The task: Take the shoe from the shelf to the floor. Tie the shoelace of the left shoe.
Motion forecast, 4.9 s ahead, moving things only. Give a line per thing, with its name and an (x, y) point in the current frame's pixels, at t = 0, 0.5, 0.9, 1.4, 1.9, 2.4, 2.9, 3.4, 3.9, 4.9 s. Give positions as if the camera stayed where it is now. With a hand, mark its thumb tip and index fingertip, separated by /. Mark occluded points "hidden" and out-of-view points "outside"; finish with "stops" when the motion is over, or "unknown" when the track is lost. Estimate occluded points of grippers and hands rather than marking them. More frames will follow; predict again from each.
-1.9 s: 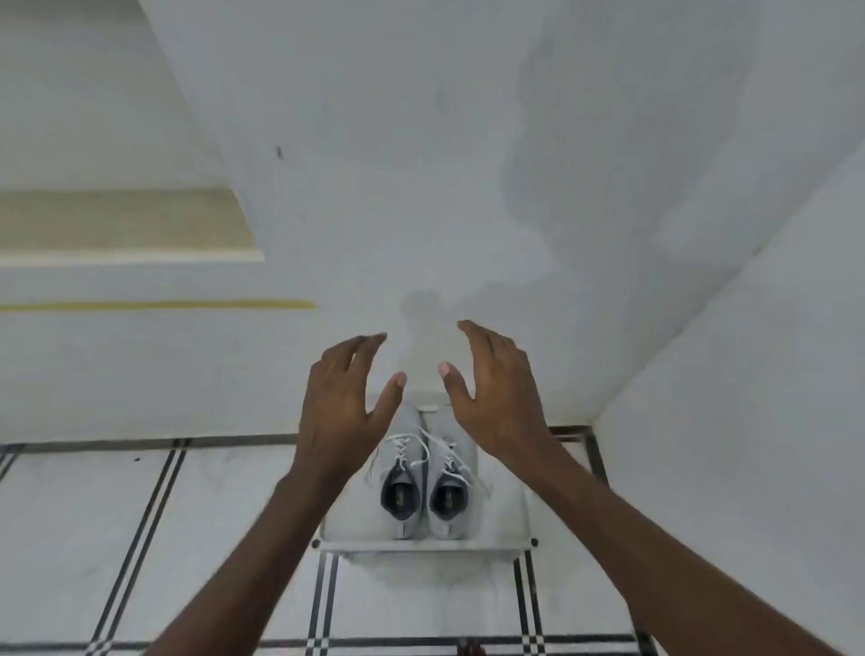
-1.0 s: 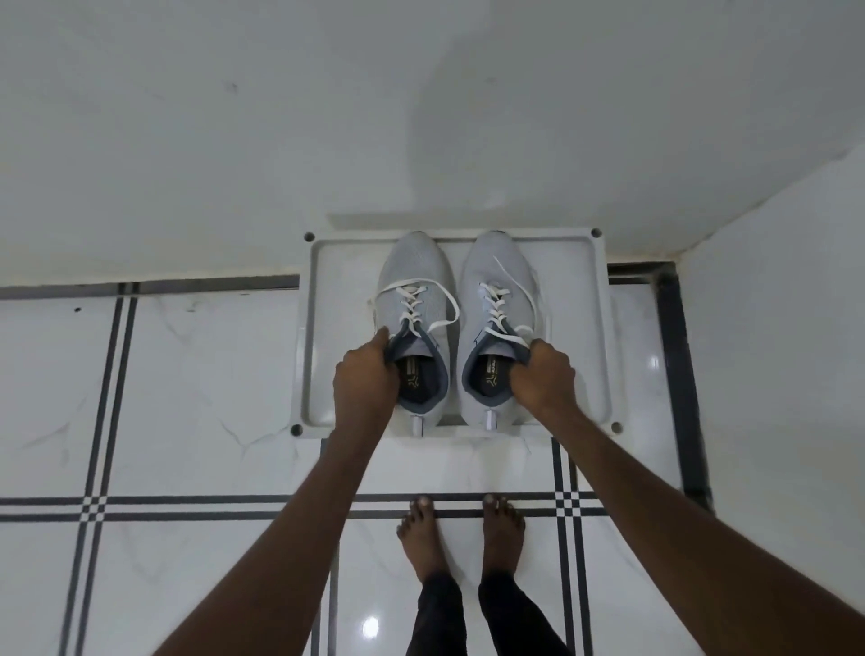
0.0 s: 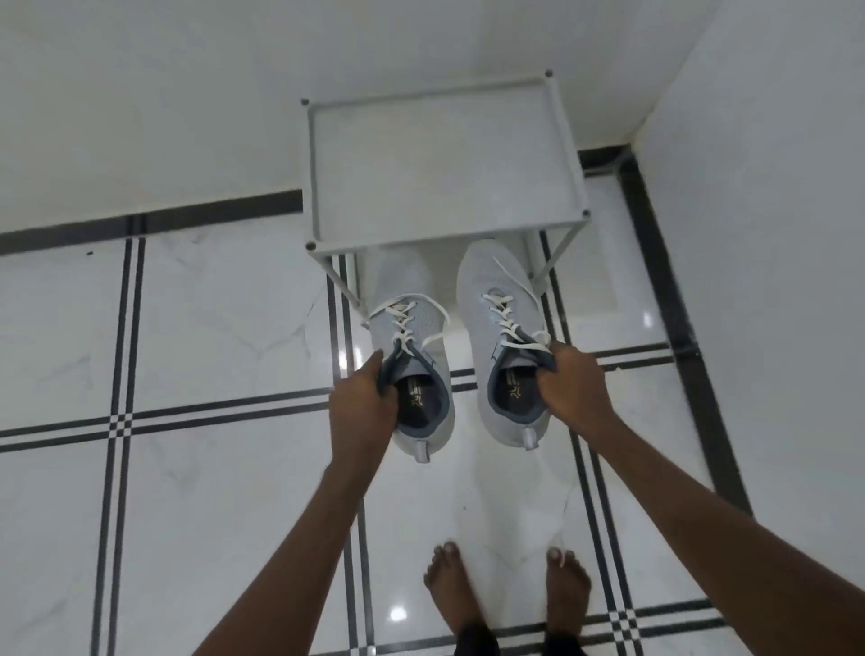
gray sneaker with white laces: (408, 352) (429, 403) (432, 398) (431, 401) (433, 403) (432, 402) (425, 404) (425, 403) (423, 409) (421, 411)
gray sneaker with white laces: (504, 344) (488, 391) (479, 390) stops
left hand: (380, 388)/(389, 363) (412, 427)/(418, 420) (433, 417)/(418, 405) (410, 400)/(405, 402) (417, 400)/(414, 405) (416, 403)/(416, 402) (389, 411)/(399, 414) (403, 390)/(402, 396) (417, 386)/(414, 383) (421, 373)/(423, 388)
right hand: (545, 369)/(546, 369) (509, 413)/(510, 408) (493, 408)/(505, 398) (443, 397)/(448, 401) (446, 386)/(463, 391) (436, 397)/(448, 403) (442, 389)/(453, 401) (432, 384)/(432, 391) (425, 347)/(418, 352) (412, 355)/(411, 367)

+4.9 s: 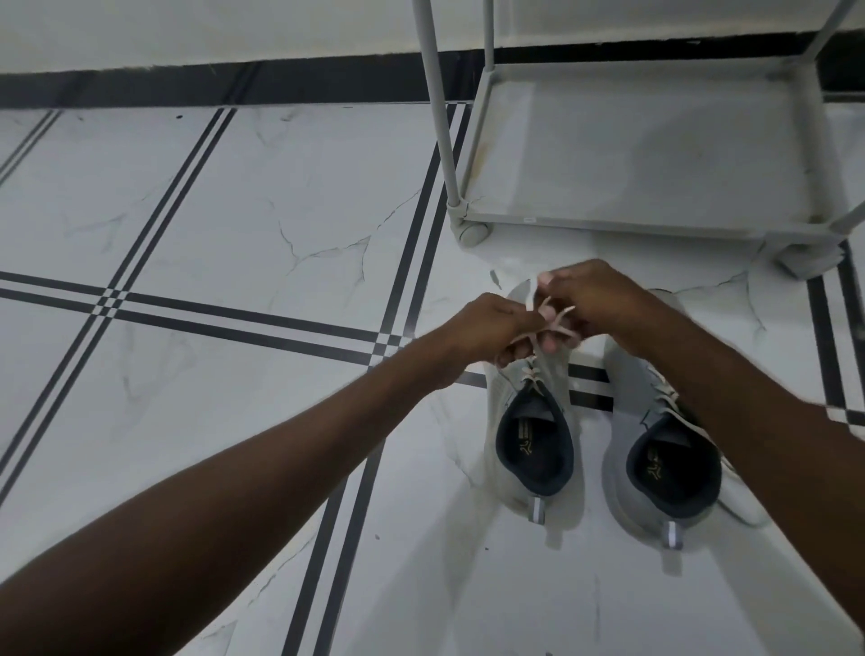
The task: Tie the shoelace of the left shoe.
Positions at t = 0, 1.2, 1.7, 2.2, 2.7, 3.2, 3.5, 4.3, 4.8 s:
gray sneaker with white laces: (530, 396) (526, 390) (526, 392) (527, 391) (515, 389) stops
left hand: (553, 311)/(547, 351) (454, 362)/(424, 328) (497, 379)/(498, 379) (456, 386)/(478, 388) (439, 380)/(439, 396) (497, 342)/(505, 345) (493, 340)/(509, 336) (516, 345)/(527, 359) (509, 367)/(503, 362)
right hand: (541, 279)/(530, 307) (584, 330)/(591, 334) (542, 385)/(545, 376) (561, 381)/(588, 390) (591, 376)/(601, 393) (542, 355)/(535, 365) (522, 355)/(511, 352) (521, 359)/(511, 336) (533, 365)/(526, 361)

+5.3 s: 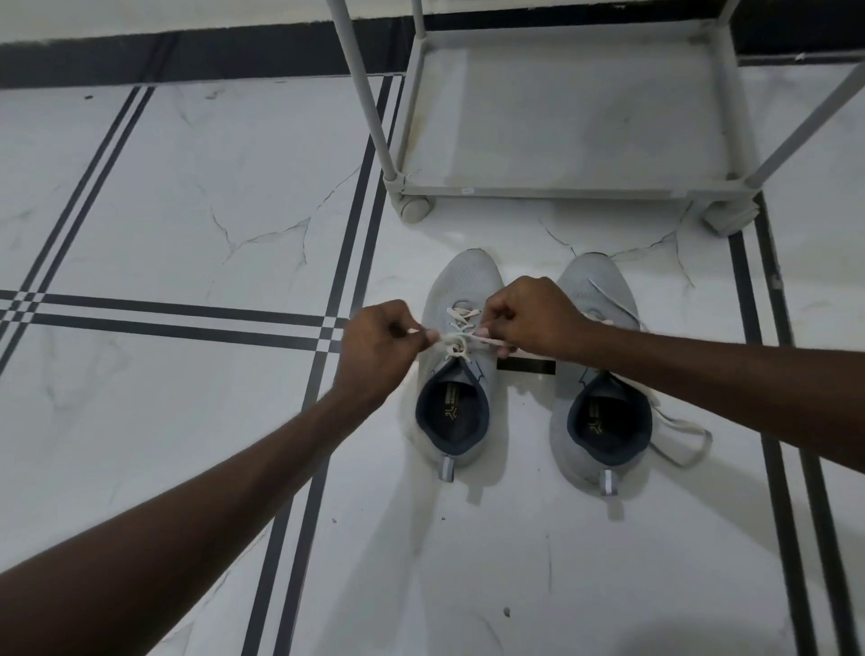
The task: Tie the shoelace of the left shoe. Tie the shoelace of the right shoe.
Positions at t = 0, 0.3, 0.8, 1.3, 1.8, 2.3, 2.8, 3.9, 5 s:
gray sneaker with white laces: (459, 360) (458, 364) (458, 365) (460, 364) (459, 371) stops
gray sneaker with white laces: (600, 371) (600, 371) (600, 371) (600, 371) (600, 371) (600, 371) (600, 371) (601, 371) (594, 388)
left hand: (435, 333)/(412, 343) (399, 370)/(382, 378) (395, 388)/(416, 383) (365, 382)/(386, 396) (379, 391)/(391, 386) (426, 388)/(417, 386) (411, 385)/(403, 389) (588, 381)/(605, 333) (577, 367)/(572, 337)
right hand: (482, 327)/(483, 335) (513, 353)/(532, 360) (509, 355)/(519, 350) (521, 345)/(520, 349) (520, 353)/(513, 349) (484, 367)/(483, 368) (472, 369)/(485, 367) (666, 387)/(645, 365) (645, 382)/(648, 400)

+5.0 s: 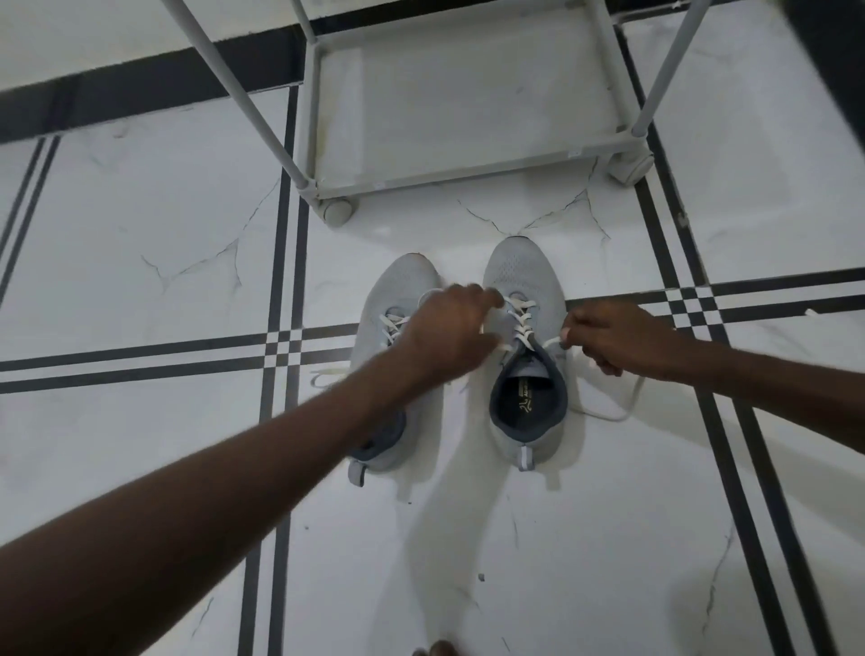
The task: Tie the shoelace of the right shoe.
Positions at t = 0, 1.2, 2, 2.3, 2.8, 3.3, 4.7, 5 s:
gray sneaker with white laces: (524, 349) (523, 346) (534, 336) (532, 335) (522, 334) (517, 332) (519, 328) (522, 317)
left hand: (498, 332)/(493, 304) (476, 301)/(485, 316) (577, 291)/(564, 308) (541, 261)/(542, 290) (515, 262)/(527, 258) (442, 311)/(448, 319) (440, 344)/(454, 349) (452, 320)/(456, 337)
right hand: (563, 333)/(570, 350) (571, 333)/(551, 336) (551, 219)/(547, 225) (544, 263)/(550, 295) (523, 278)/(507, 289) (605, 256)/(632, 279) (577, 316)/(581, 329) (584, 294)/(587, 313)

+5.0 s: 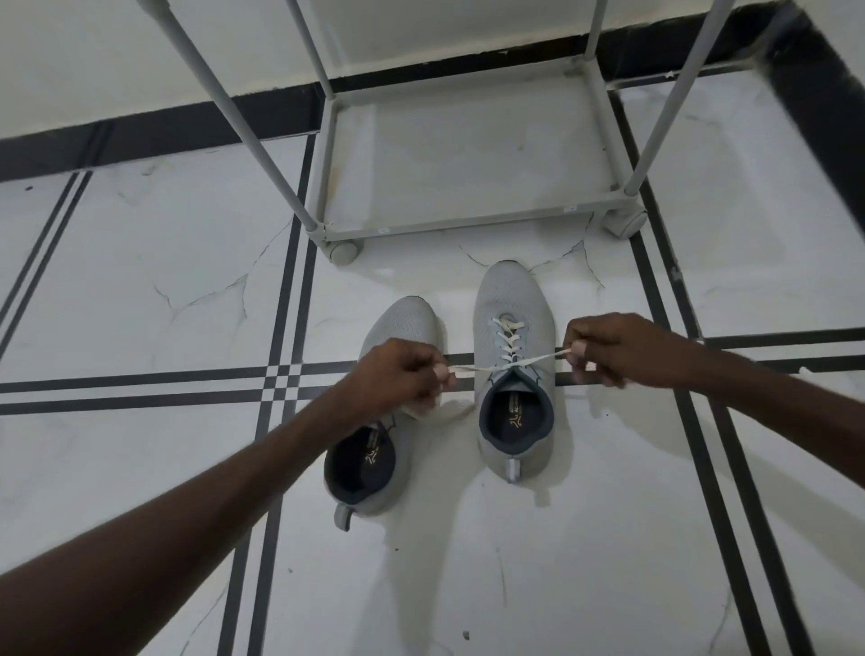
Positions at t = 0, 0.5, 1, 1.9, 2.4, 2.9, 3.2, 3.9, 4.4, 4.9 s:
gray sneaker with white laces: (514, 368) (512, 368) (511, 368) (512, 371) (512, 370) (533, 369) stops
left hand: (445, 368)/(448, 384) (494, 310)/(500, 312) (503, 331)/(502, 317) (523, 335)/(513, 341) (518, 338)/(518, 337) (480, 411)/(478, 408) (466, 385)/(468, 385) (491, 381)/(482, 387) (470, 375)/(486, 369) (456, 398)/(469, 406)
right hand: (574, 348)/(578, 367) (529, 338)/(518, 335) (525, 333)/(507, 310) (532, 344)/(532, 339) (537, 343)/(519, 351) (582, 321)/(584, 336) (577, 340)/(575, 340) (544, 346)/(539, 333) (578, 345)/(565, 338) (597, 346)/(582, 352)

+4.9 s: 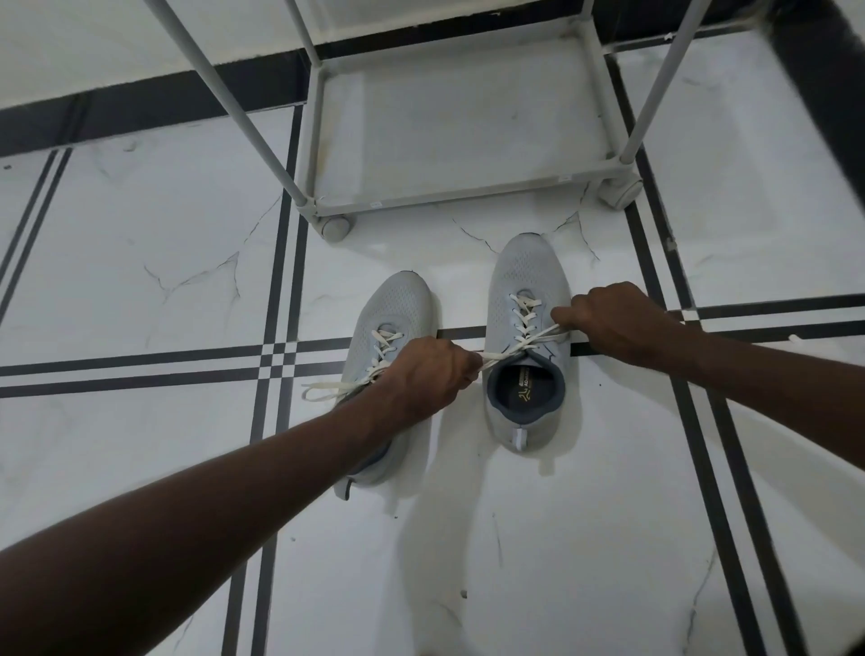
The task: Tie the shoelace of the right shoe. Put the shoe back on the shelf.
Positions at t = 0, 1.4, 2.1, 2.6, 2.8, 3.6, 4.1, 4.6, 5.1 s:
gray sneaker with white laces: (383, 373) (383, 373) (385, 376) (414, 384) (412, 360) hidden hidden outside outside
gray sneaker with white laces: (526, 341) (534, 353) (529, 349) (499, 372) (500, 351) hidden hidden outside outside
left hand: (451, 371)/(464, 379) (504, 360)/(492, 358) (377, 433)/(352, 394) (389, 431)/(384, 428) (389, 415)/(380, 416) unknown
right hand: (591, 318)/(576, 323) (561, 340)/(559, 331) (528, 404)/(558, 370) (531, 412)/(543, 403) (534, 397)/(546, 390) unknown

